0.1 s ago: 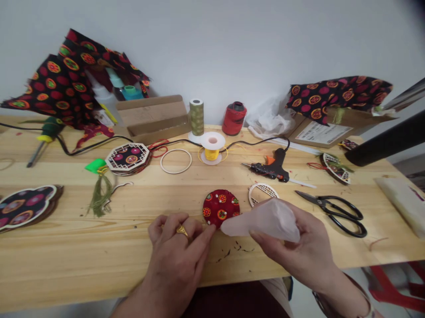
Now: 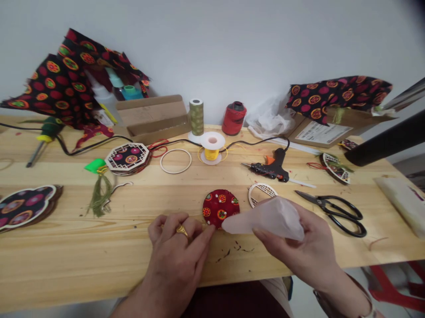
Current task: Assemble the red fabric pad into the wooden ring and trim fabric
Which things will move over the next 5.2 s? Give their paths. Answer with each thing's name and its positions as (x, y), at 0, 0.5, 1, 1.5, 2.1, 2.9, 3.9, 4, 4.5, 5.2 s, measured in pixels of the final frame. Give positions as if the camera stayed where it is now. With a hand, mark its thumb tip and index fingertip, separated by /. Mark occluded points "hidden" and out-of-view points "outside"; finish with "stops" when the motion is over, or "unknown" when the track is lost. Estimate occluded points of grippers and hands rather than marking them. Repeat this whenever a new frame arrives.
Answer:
translucent white glue bottle: (268, 219) (262, 220) (272, 219) (268, 219) (272, 218) (264, 219) (281, 208) (287, 206) (255, 185) (240, 187)
left hand: (200, 231)/(216, 226) (201, 232)/(217, 227) (200, 231)/(216, 228) (200, 232)/(216, 227) (202, 231)/(216, 227) (202, 232)/(217, 228) (201, 231)/(217, 227) (202, 231)/(217, 228) (202, 245)/(213, 237) (198, 235)/(208, 222)
right hand: (256, 226)/(263, 226) (251, 229)/(260, 229) (262, 224)/(267, 225) (259, 226)/(266, 226) (261, 223)/(268, 223) (254, 225)/(265, 226) (270, 213)/(279, 215) (274, 211)/(282, 211) (249, 188)/(255, 188) (232, 194)/(237, 190)

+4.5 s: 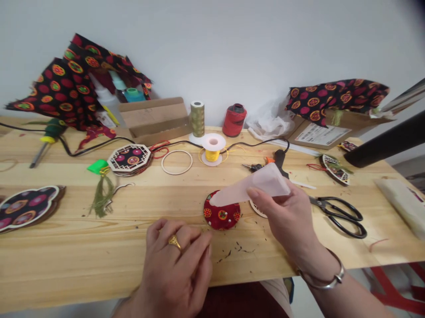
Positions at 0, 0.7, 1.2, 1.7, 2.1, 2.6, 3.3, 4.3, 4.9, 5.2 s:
translucent white glue bottle: (256, 185) (240, 187) (245, 183) (240, 198) (243, 206) (255, 213) (254, 182) (259, 184) (269, 188) (274, 190)
left hand: (203, 245)/(214, 237) (199, 235)/(209, 222) (201, 232)/(210, 220) (194, 232)/(202, 221) (190, 233)/(203, 214) (192, 235)/(206, 216) (193, 235)/(208, 219) stops
right hand: (250, 189)/(255, 188) (233, 194)/(238, 191) (238, 188)/(244, 185) (233, 204)/(239, 202) (236, 215)/(241, 212) (247, 222)/(252, 219) (245, 188)/(250, 186) (250, 189)/(256, 187) (260, 191)/(266, 190) (265, 193)/(270, 189)

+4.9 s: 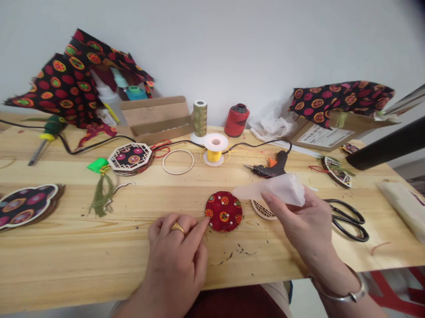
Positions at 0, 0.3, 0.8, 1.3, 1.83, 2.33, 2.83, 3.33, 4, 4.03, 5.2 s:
translucent white glue bottle: (274, 190) (278, 192) (246, 197) (248, 201) (257, 226) (295, 241) (214, 231) (178, 170) stops
round wooden lattice ring: (265, 208) (265, 208) (265, 208) (265, 208) (265, 208) (265, 208) (265, 208) (270, 200) (267, 206) (265, 208) (233, 242)
left hand: (195, 236)/(210, 221) (196, 236)/(210, 221) (193, 236)/(208, 221) (193, 235)/(206, 220) (195, 236)/(209, 219) (200, 244)/(207, 233) (218, 223)/(220, 216) (188, 175)/(181, 171) unknown
right hand: (263, 193)/(269, 192) (268, 195)/(274, 191) (239, 203)/(245, 202) (239, 208)/(245, 206) (247, 234)/(251, 229) (284, 247)/(280, 227) (247, 264)/(228, 250) (276, 213)/(275, 206) (263, 217)/(277, 191) (261, 220)/(277, 192) (254, 228)/(249, 233)

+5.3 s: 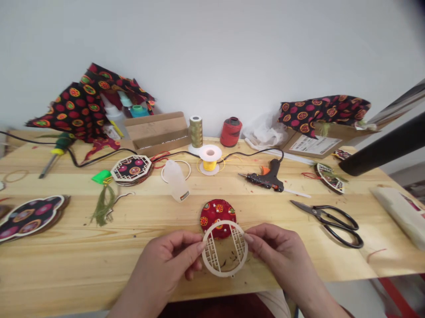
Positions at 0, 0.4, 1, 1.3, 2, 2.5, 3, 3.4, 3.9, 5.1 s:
round wooden lattice ring: (224, 248) (220, 219) (220, 216) (220, 217) (223, 238) (220, 257) (224, 222) (221, 215) stops
left hand: (209, 241)/(206, 247) (206, 214)/(202, 224) (206, 212)/(203, 222) (205, 213)/(202, 223) (212, 215)/(212, 222) (215, 223)/(217, 231) (210, 218)/(210, 221) (206, 212)/(205, 208) (203, 212)/(207, 206) (203, 212)/(210, 206)
right hand: (244, 235)/(240, 241) (237, 208)/(236, 216) (234, 203)/(235, 210) (233, 204)/(234, 211) (233, 204)/(230, 207) (229, 227)/(231, 232) (234, 203)/(235, 206) (233, 202)/(234, 201) (231, 209)/(226, 201) (231, 210)/(220, 198)

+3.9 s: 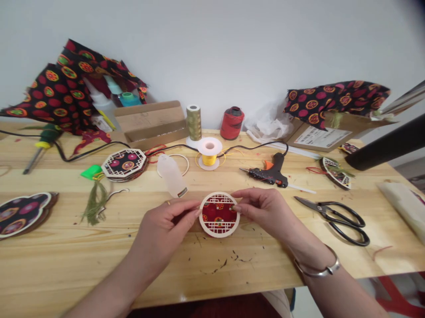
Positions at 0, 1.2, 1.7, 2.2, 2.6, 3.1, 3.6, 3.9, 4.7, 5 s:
round red patterned fabric pad: (218, 216) (218, 216) (218, 216) (218, 216) (218, 216) (218, 216) (218, 216) (219, 217) (222, 229) (226, 237)
round wooden lattice ring: (219, 215) (219, 214) (221, 214) (224, 261) (218, 208) (219, 211) (230, 234) (272, 243) (267, 224) (277, 228)
left hand: (202, 210)/(206, 204) (202, 210)/(210, 203) (202, 212)/(207, 200) (214, 225)/(214, 228) (202, 207)/(200, 212) (204, 209)/(203, 213) (207, 213)/(209, 209) (202, 204)/(200, 198) (193, 206)/(194, 207) (184, 229)/(190, 229)
right hand: (232, 207)/(227, 198) (232, 207)/(220, 195) (235, 205)/(227, 196) (233, 214)/(226, 215) (235, 202)/(230, 201) (235, 200)/(231, 203) (236, 214)/(239, 223) (276, 227)/(271, 237) (272, 220)/(267, 229) (280, 222)/(268, 227)

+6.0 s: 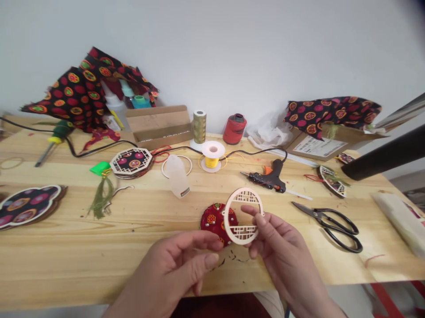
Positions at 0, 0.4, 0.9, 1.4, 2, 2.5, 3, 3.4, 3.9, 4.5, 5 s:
round wooden lattice ring: (244, 216) (229, 237) (226, 247) (221, 223) stops
left hand: (219, 249)/(218, 244) (215, 242)/(210, 266) (212, 229)/(210, 237) (206, 217)/(209, 208) (206, 227)/(211, 209) (210, 233)/(209, 208) (215, 234)/(211, 210) stops
right hand: (255, 215)/(244, 211) (251, 227)/(243, 228) (243, 232)/(245, 239) (233, 211)/(232, 213) (237, 212)/(230, 212) (234, 227)/(226, 212) (233, 234)/(226, 212) (233, 233)/(225, 212) (232, 233)/(225, 212) (234, 234)/(226, 217) (233, 235)/(228, 219)

